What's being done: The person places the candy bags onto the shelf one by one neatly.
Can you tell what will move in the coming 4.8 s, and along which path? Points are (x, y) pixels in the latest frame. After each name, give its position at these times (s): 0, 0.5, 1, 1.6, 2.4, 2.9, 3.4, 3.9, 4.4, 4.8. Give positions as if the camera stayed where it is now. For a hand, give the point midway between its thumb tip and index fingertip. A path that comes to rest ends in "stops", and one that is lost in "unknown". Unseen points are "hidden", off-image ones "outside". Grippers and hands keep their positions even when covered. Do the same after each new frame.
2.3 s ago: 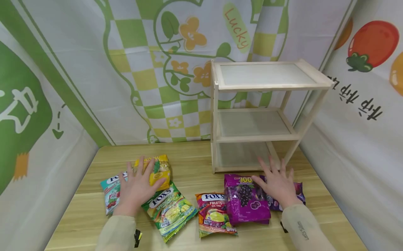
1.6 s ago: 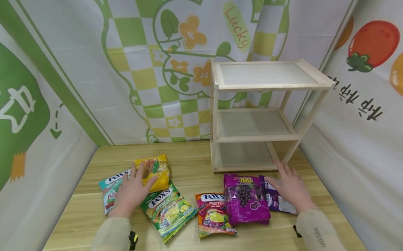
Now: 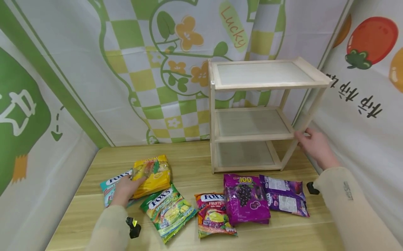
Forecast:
yellow mango candy bag: (152, 175) (152, 174) (153, 173) (153, 174) (153, 176) (153, 176) (154, 173) (155, 165) (158, 157) (158, 152)
left hand: (134, 175) (137, 177) (141, 175) (140, 173) (140, 174) (139, 173) (139, 171) (141, 162) (139, 153) (139, 149)

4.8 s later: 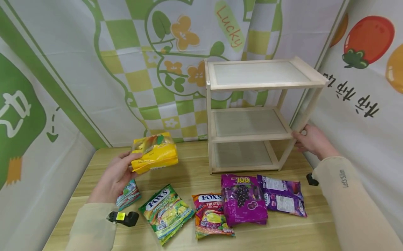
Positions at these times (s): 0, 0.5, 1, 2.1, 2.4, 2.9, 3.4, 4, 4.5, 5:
yellow mango candy bag: (154, 153) (155, 145) (156, 138) (162, 122) (163, 117) (166, 108) (170, 99) (177, 90) (180, 84) (186, 81)
left hand: (135, 150) (135, 143) (136, 137) (140, 121) (142, 116) (144, 109) (147, 101) (152, 92) (154, 86) (160, 83)

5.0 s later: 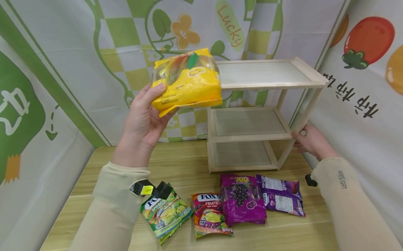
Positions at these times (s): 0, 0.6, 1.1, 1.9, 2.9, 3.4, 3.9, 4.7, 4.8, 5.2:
yellow mango candy bag: (186, 80) (193, 77) (202, 75) (214, 74) (228, 72) (232, 70) stops
left hand: (160, 82) (166, 78) (175, 74) (182, 68) (195, 66) (203, 64) (205, 65) (207, 71) (208, 71) (211, 73)

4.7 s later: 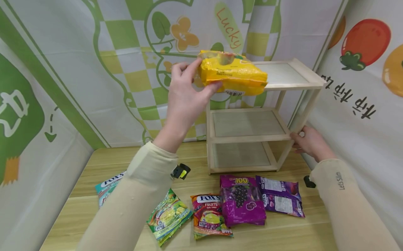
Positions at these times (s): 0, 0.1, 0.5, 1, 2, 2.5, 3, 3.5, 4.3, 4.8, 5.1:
left hand: (206, 73) (207, 73) (210, 75) (212, 75) (216, 75) (217, 73) (218, 73) (215, 76) (202, 90) (202, 98) (202, 104)

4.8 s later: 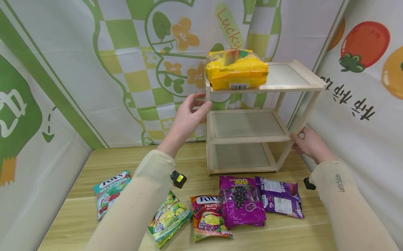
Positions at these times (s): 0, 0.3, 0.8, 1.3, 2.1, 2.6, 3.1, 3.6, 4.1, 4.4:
left hand: (203, 98) (203, 104) (204, 112) stops
right hand: (284, 131) (284, 130) (284, 131) (283, 131) (283, 132) (283, 140) (275, 157) (262, 169) (252, 183) (251, 188)

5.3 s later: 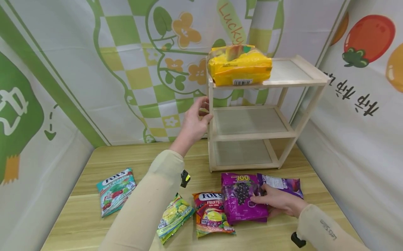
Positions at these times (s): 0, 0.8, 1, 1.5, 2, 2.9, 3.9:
right hand: (250, 192) (247, 191) (246, 191) (247, 193) (244, 199) (246, 194) (250, 188)

